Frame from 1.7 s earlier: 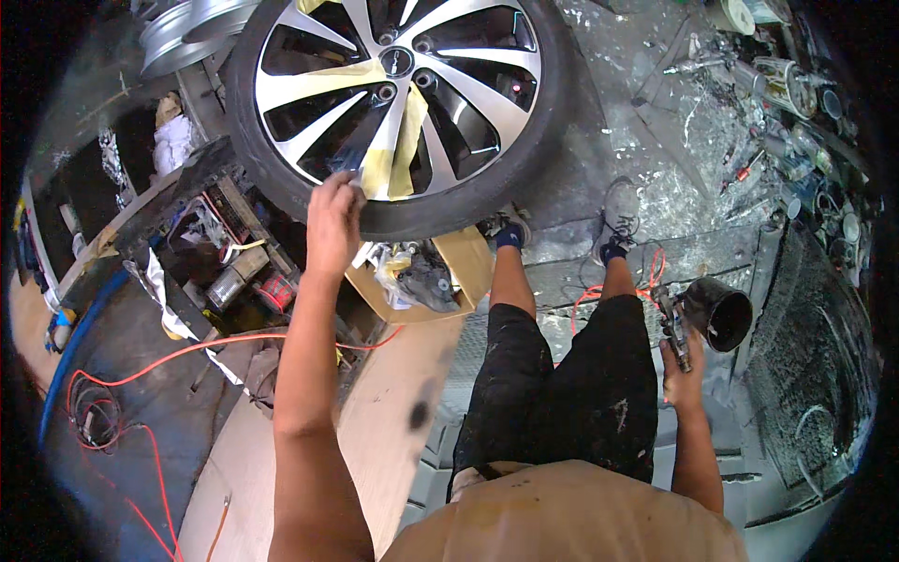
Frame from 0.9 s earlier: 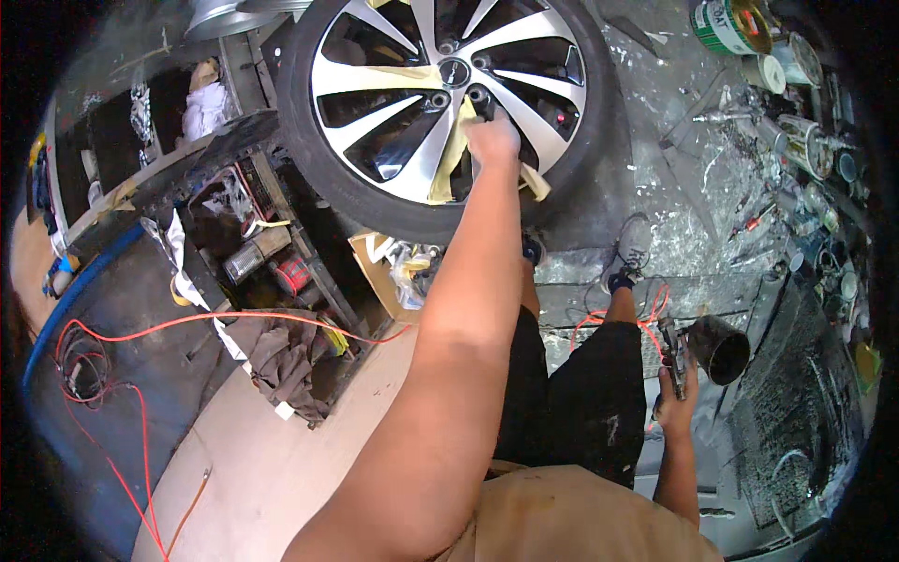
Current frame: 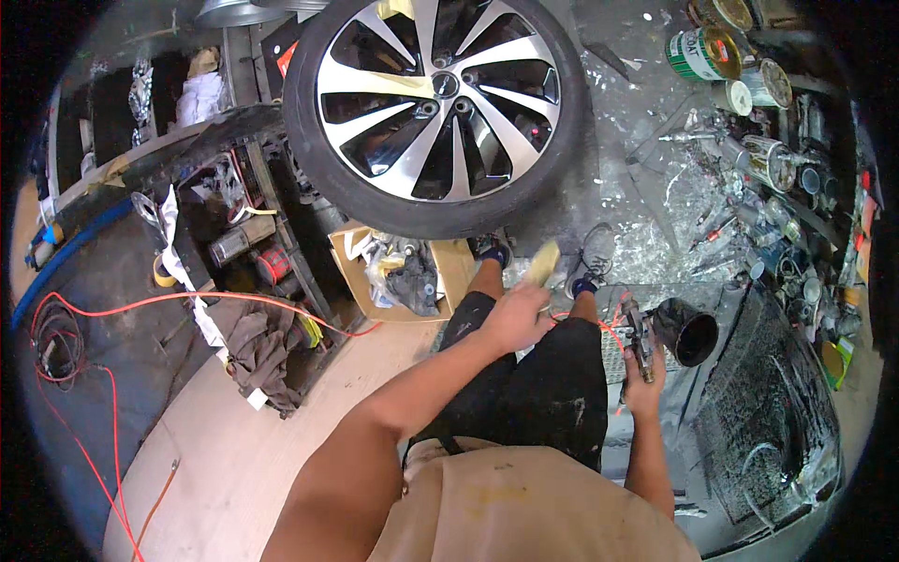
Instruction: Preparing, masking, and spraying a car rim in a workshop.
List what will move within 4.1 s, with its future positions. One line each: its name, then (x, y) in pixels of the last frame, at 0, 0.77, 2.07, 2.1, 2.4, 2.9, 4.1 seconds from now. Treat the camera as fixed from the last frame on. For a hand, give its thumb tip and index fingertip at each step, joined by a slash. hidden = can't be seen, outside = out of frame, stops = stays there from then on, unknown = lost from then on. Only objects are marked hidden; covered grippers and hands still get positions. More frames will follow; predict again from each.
metal spray gun with black paint cup: (663, 334) (647, 325) (502, 313) (499, 315) (526, 265) (479, 141) (398, 125)
yellow masking tape strips: (541, 266) (437, 293) stops
left hand: (543, 311)/(546, 291) (410, 252)/(393, 216) (416, 258)/(421, 251) (419, 247)/(424, 240) (448, 228)/(454, 229) (358, 160)/(354, 157) (361, 157)/(357, 154)
right hand: (630, 354)/(644, 331) (610, 349)/(621, 335) (511, 358)/(498, 334) (510, 362)/(496, 339) (529, 330)/(510, 299) (441, 190)/(441, 152) (372, 144)/(385, 123)

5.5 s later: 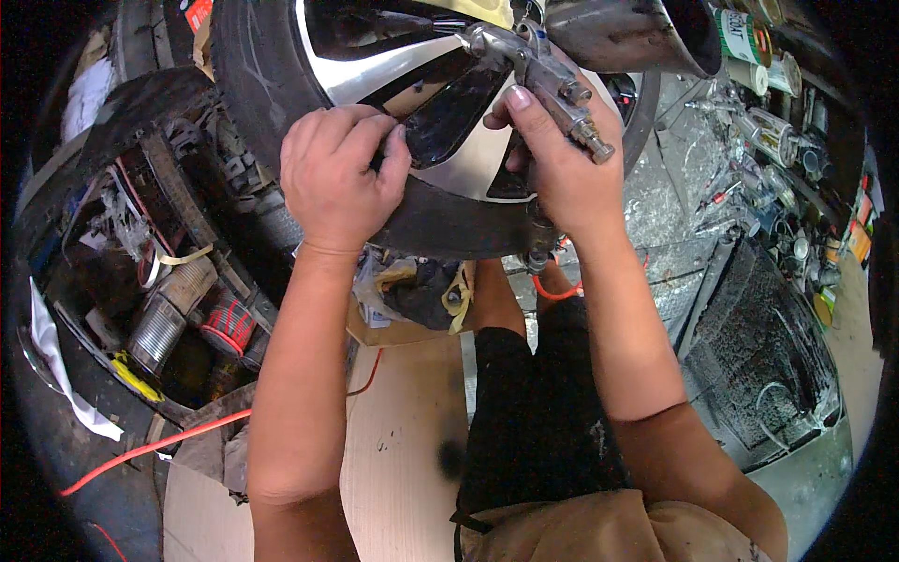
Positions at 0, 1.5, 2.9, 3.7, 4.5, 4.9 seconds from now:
metal spray gun with black paint cup: (569, 59) (567, 68) (532, 70) (533, 61) (539, 73) (660, 125)
left hand: (393, 131)/(388, 126) (391, 138)/(387, 132) (391, 138)/(385, 133) (390, 139)/(383, 132) (384, 139)/(376, 137) (375, 140)/(371, 137)
right hand: (509, 91)/(510, 73) (521, 98)/(523, 68) (472, 106)/(476, 64) (472, 101)/(471, 73) (488, 114)/(486, 67) (614, 163)/(615, 117)

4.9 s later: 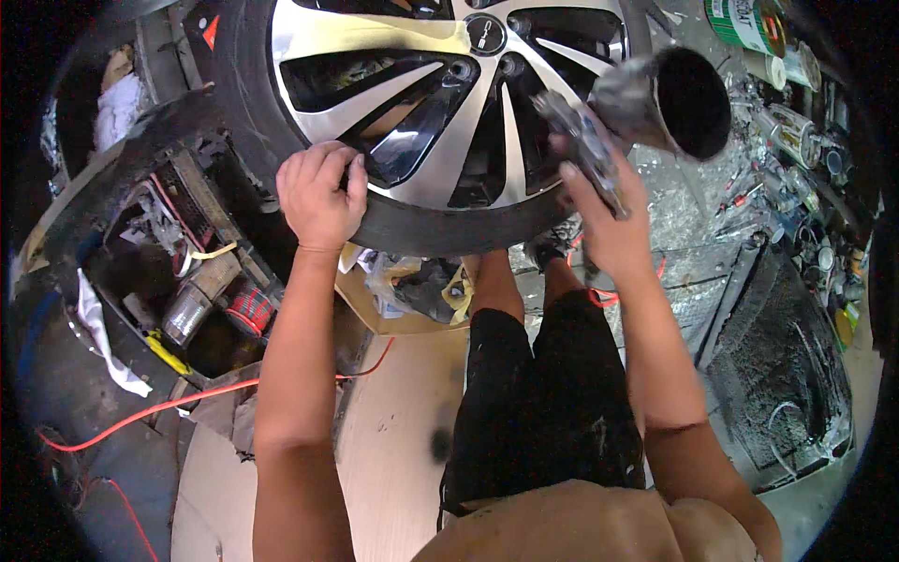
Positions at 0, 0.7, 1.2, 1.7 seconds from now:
metal spray gun with black paint cup: (618, 126) (667, 345) (667, 351) (668, 355)
long yellow masking tape strip: (386, 32) (386, 32) (408, 30) (428, 31)
left hand: (358, 158)/(354, 156) (312, 18)/(296, 10) (300, 25)/(281, 23) (318, 34)/(310, 29)
right hand: (566, 169)/(572, 123) (639, 371)/(644, 348) stops

